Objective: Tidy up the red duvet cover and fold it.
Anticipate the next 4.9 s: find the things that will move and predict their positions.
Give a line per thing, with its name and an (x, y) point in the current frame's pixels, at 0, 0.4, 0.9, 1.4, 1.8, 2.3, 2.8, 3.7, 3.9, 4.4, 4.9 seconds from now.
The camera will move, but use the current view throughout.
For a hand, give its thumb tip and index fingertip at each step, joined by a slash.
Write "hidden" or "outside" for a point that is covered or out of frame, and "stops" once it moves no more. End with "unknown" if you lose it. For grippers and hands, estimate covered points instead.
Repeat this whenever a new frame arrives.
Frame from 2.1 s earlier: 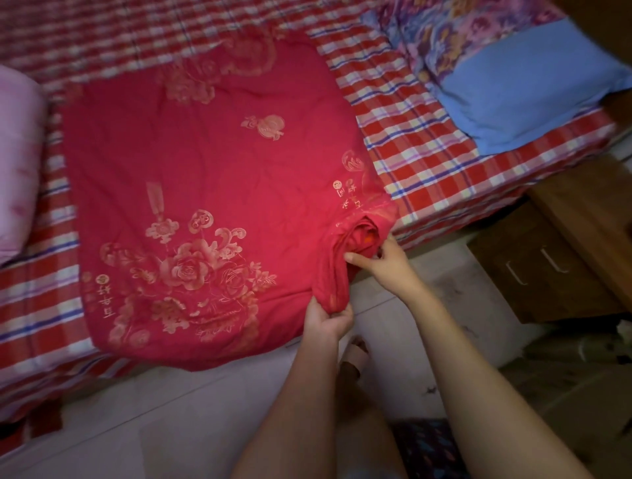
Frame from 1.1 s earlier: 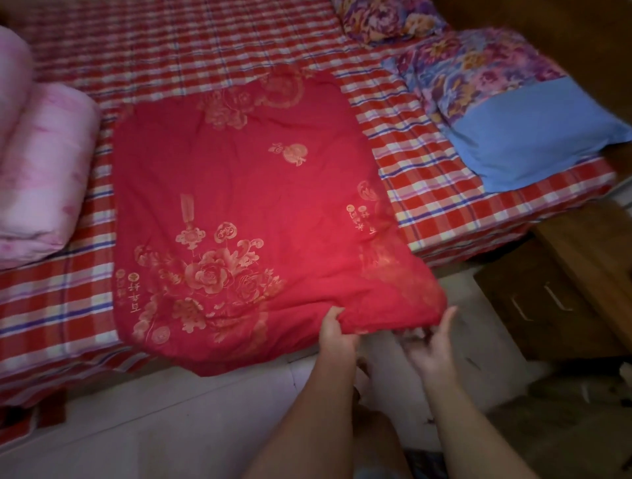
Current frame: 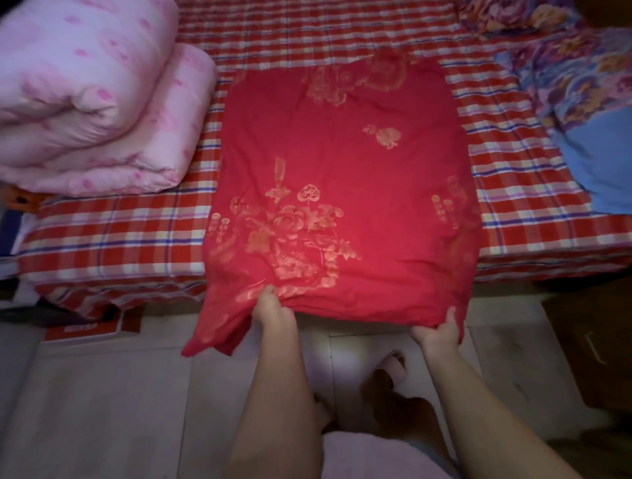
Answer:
red duvet cover with gold floral print: (346, 193) (348, 182) (340, 183) (341, 160) (344, 108) (347, 99) (343, 113) (343, 150) (339, 151) (349, 153) (356, 152)
left hand: (281, 287)/(273, 285) (259, 272)/(259, 267) (227, 279)/(216, 272) (186, 230)/(185, 225) (181, 85)/(179, 78) (231, 22)/(221, 38) (281, 155)/(279, 175) (296, 202)/(298, 208) (352, 193)/(336, 181) (382, 228)/(367, 186) (373, 226)/(366, 191)
right hand: (443, 288)/(427, 291) (369, 270)/(378, 262) (439, 281)/(429, 282) (453, 223)/(467, 222) (469, 66)/(498, 90) (416, 1)/(441, 15) (410, 138)/(422, 138) (460, 220)/(475, 220) (463, 216)/(478, 211) (482, 218)/(477, 225) (502, 216)/(499, 217)

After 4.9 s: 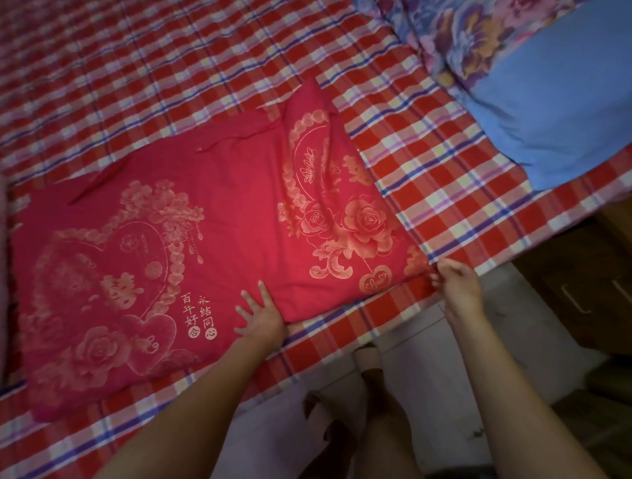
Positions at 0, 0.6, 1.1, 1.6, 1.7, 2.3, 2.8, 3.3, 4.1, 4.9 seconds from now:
red duvet cover with gold floral print: (212, 252) (211, 258) (207, 265) (204, 264) (206, 260) (217, 230) (224, 178) (241, 196) (199, 217) (113, 228)
left hand: (285, 327)/(257, 282) (284, 325)/(254, 284) (271, 327)/(256, 283) (274, 351)/(255, 308) (275, 338)/(256, 308) (256, 190)/(235, 177) (242, 124)/(238, 126) (253, 115)/(251, 122) (88, 225)/(64, 212) (4, 243)/outside
right hand: (433, 263)/(430, 264) (388, 275)/(387, 277) (380, 264)/(403, 253) (404, 266)/(415, 273) (406, 263)/(417, 265) (346, 156)/(350, 137) (300, 95)/(302, 93) (307, 105)/(321, 110) (144, 186)/(134, 169) (60, 225)/(57, 206)

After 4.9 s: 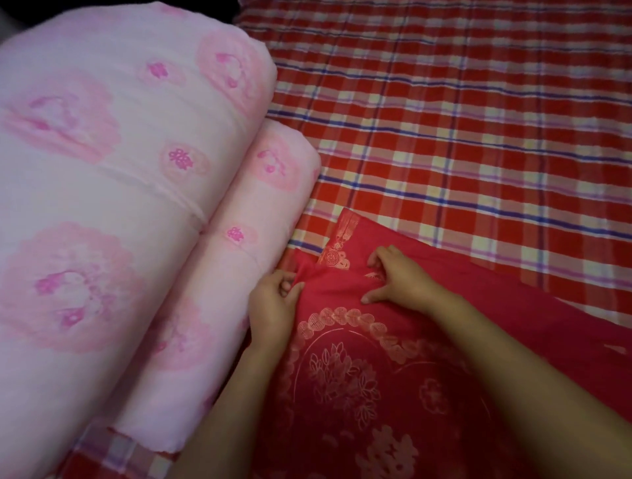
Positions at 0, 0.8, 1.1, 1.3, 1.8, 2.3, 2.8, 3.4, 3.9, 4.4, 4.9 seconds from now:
red duvet cover with gold floral print: (434, 385) (437, 385) (431, 392) (436, 405) (482, 458) outside outside outside outside outside outside
left hand: (300, 281)/(294, 274) (342, 299)/(343, 282) (344, 311)/(339, 306) (316, 339)/(310, 340) outside/(273, 466) (270, 441)/(241, 426) (285, 408)/(258, 411) outside/(293, 442) outside outside outside
right hand: (361, 302)/(364, 267) (395, 314)/(380, 305) (382, 277)/(398, 263) (379, 279)/(401, 281) (340, 391)/(336, 353) outside/(402, 453) (430, 325)/(469, 293) outside/(394, 471) outside outside outside

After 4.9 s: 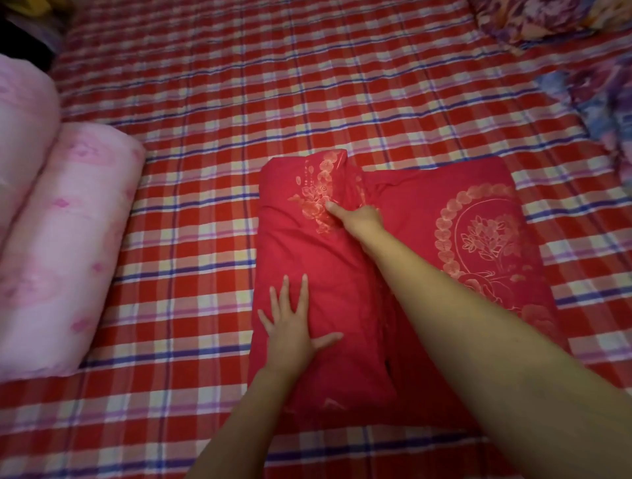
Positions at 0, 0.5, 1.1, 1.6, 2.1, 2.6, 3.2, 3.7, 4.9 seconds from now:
red duvet cover with gold floral print: (390, 301) (376, 300) (447, 286) (434, 292) (432, 288) (457, 293) (359, 263) (348, 298) outside
left hand: (347, 340)/(307, 278) (353, 374)/(337, 307) (403, 313)/(363, 266) (439, 370)/(392, 303) (425, 367)/(386, 309) (519, 261)/(439, 237) (251, 263)/(257, 277) (299, 310)/(289, 319) outside
right hand: (325, 209)/(339, 220) (347, 227)/(380, 236) (496, 221)/(509, 203) (504, 309)/(514, 277) (485, 275)/(524, 245) (499, 280)/(500, 254) (261, 351)/(257, 329) (408, 284)/(446, 267) outside

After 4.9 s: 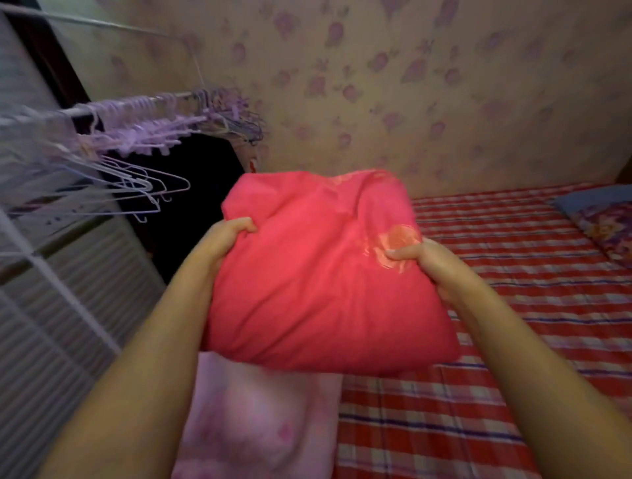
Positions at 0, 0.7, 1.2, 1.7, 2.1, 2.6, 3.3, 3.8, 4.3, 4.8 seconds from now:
red duvet cover with gold floral print: (326, 272) (198, 322) (204, 334) (197, 335) (218, 335) (221, 344) (252, 308) (238, 294) (240, 299) (239, 301)
left hand: (258, 231)/(262, 227) (131, 332)/(134, 358) (82, 365)/(82, 378) (72, 368)/(71, 376) (99, 366)/(89, 372) (228, 314)/(228, 293) (213, 252)/(211, 253) (290, 274)/(297, 255) (295, 294)/(296, 265) (297, 305)/(302, 279)
right hand: (387, 260)/(379, 245) (235, 336)/(246, 337) (255, 383)/(275, 370) (249, 421)/(232, 409) (259, 448)/(217, 436) (226, 283)/(226, 279) (284, 240)/(287, 239) (308, 249)/(301, 250) (311, 236)/(308, 236) (308, 261)/(309, 258)

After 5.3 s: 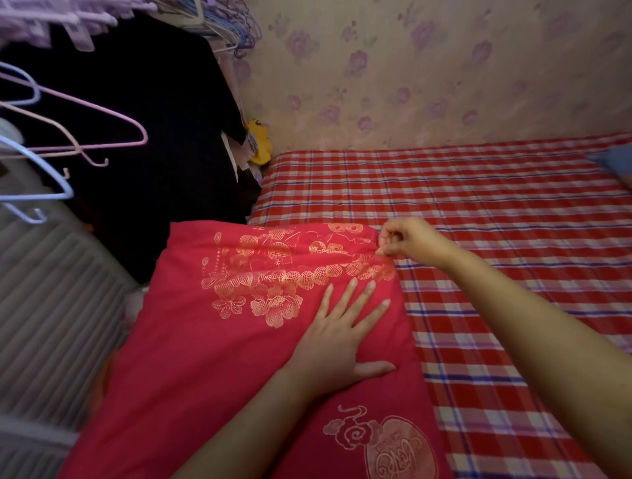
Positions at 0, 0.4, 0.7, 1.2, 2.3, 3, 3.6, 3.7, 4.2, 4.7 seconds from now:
red duvet cover with gold floral print: (272, 346) (271, 351) (274, 344) (276, 345) (282, 337) (298, 318) (297, 318) (296, 320) (302, 325) (290, 303)
left hand: (391, 361)/(384, 297) (392, 362)/(386, 296) (394, 361)/(392, 298) (397, 380)/(391, 313) (211, 261)/(210, 258) (198, 218)/(192, 223) (195, 245)/(194, 244) (195, 245)/(196, 247) (204, 240)/(190, 236) (174, 227)/(177, 231)
right hand: (377, 256)/(382, 250) (384, 243)/(391, 240) (376, 211)/(376, 214) (360, 269)/(364, 255) (369, 248)/(365, 252) (355, 217)/(349, 222) (346, 228)/(343, 227) (349, 235)/(343, 233) (362, 221)/(361, 227) (343, 186)/(337, 194)

